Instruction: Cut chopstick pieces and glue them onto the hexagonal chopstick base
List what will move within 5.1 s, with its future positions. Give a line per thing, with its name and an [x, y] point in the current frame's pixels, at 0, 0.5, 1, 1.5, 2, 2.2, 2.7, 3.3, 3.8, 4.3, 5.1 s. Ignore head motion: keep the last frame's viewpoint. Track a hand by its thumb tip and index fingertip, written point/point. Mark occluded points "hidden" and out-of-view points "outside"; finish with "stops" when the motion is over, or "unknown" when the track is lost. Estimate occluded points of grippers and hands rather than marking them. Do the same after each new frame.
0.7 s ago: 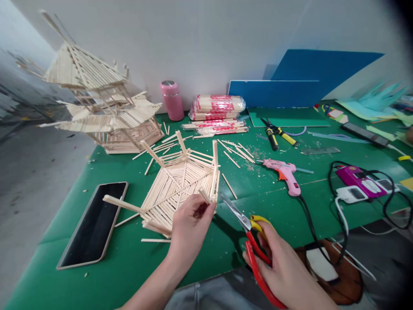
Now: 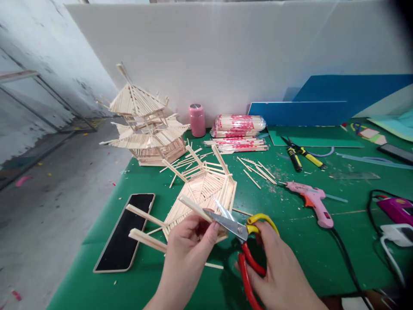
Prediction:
red and yellow scissors: [246, 237] [245, 238] [248, 239] [248, 242] [263, 242] [275, 222] [282, 223] [281, 257] [266, 256] [252, 254] [250, 254]
hexagonal chopstick base: [201, 198] [201, 197] [202, 198] [202, 200] [202, 203] [200, 205] [201, 210] [202, 207] [202, 206] [197, 203] [196, 203]
left hand: [220, 224]/[221, 218] [220, 223]/[222, 217] [220, 224]/[221, 220] [221, 225]/[223, 224] [226, 229]/[225, 228] [224, 229]/[227, 232] [226, 239]/[230, 229] [229, 233]/[235, 232] [224, 230]/[226, 238] [213, 230]/[216, 229] [213, 229]/[215, 228]
right hand: [244, 256]/[250, 225] [247, 256]/[250, 228] [251, 257]/[251, 231] [254, 263]/[250, 236] [256, 253]/[252, 243] [277, 235]/[281, 220] [286, 236]/[293, 220] [284, 273]/[284, 251] [271, 273]/[271, 249] [259, 277]/[258, 246] [260, 275]/[255, 246]

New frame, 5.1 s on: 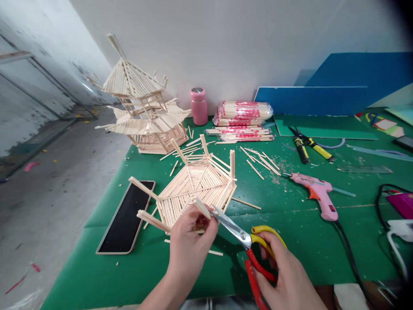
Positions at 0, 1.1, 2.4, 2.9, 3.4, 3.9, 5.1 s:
red and yellow scissors: [250, 243] [248, 242] [243, 238] stops
right hand: [259, 263]/[255, 236] [255, 263]/[255, 235] [246, 259]/[244, 238] [244, 256]/[248, 233] [243, 258]/[247, 234] [242, 256]/[245, 233] [246, 262]/[245, 246]

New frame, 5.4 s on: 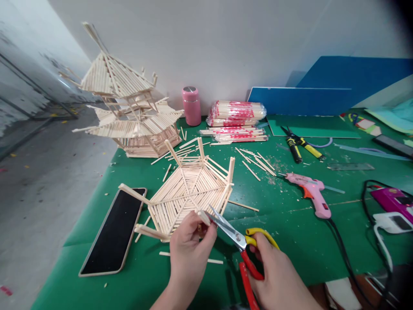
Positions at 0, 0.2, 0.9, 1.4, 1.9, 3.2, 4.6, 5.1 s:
red and yellow scissors: [245, 244] [245, 244] [250, 241] [245, 239] [246, 240] [292, 211] stops
left hand: [213, 223]/[214, 224] [215, 223]/[215, 226] [214, 224]/[216, 221] [214, 224]/[215, 222] [214, 225]/[214, 225] [216, 227]/[220, 234] [215, 228]/[221, 231] [216, 228]/[221, 231]
right hand: [250, 266]/[246, 249] [252, 265]/[247, 250] [251, 255]/[253, 237] [245, 258]/[247, 241] [243, 256]/[247, 246] [226, 227]/[220, 222] [224, 227]/[221, 232] [223, 227]/[220, 232]

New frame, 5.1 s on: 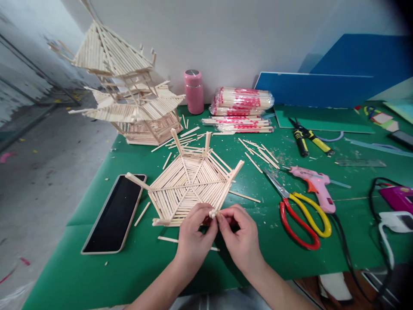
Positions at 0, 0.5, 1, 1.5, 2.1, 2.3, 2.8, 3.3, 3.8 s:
hexagonal chopstick base: [189, 185] [189, 187] [193, 187] [209, 173] [209, 171] stops
short chopstick piece: [245, 196] [245, 196] [245, 196] [245, 203] [244, 209] [244, 208] [218, 198] [215, 196] [240, 203]
left hand: [213, 216]/[218, 220] [214, 220]/[217, 222] [213, 220]/[220, 221] [199, 204]/[207, 204] [200, 206]/[202, 197] [202, 202]/[200, 199] stops
right hand: [220, 216]/[217, 221] [240, 188]/[243, 170] [238, 183]/[234, 179] [252, 200]/[243, 195] [256, 202]/[247, 204] [259, 204]/[249, 203] [243, 206]/[241, 203] [240, 203]/[238, 202] [253, 205]/[250, 202]

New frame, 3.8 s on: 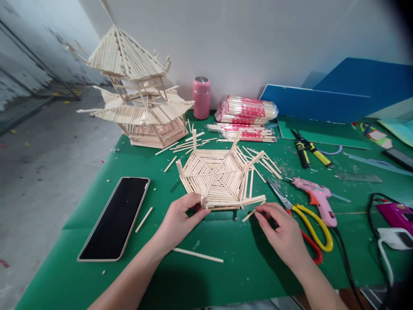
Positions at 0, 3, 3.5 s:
pink hot glue gun: [316, 194] hidden [259, 220]
left hand: [207, 209]/[207, 208] [208, 212]/[210, 215] [206, 214]/[209, 218]

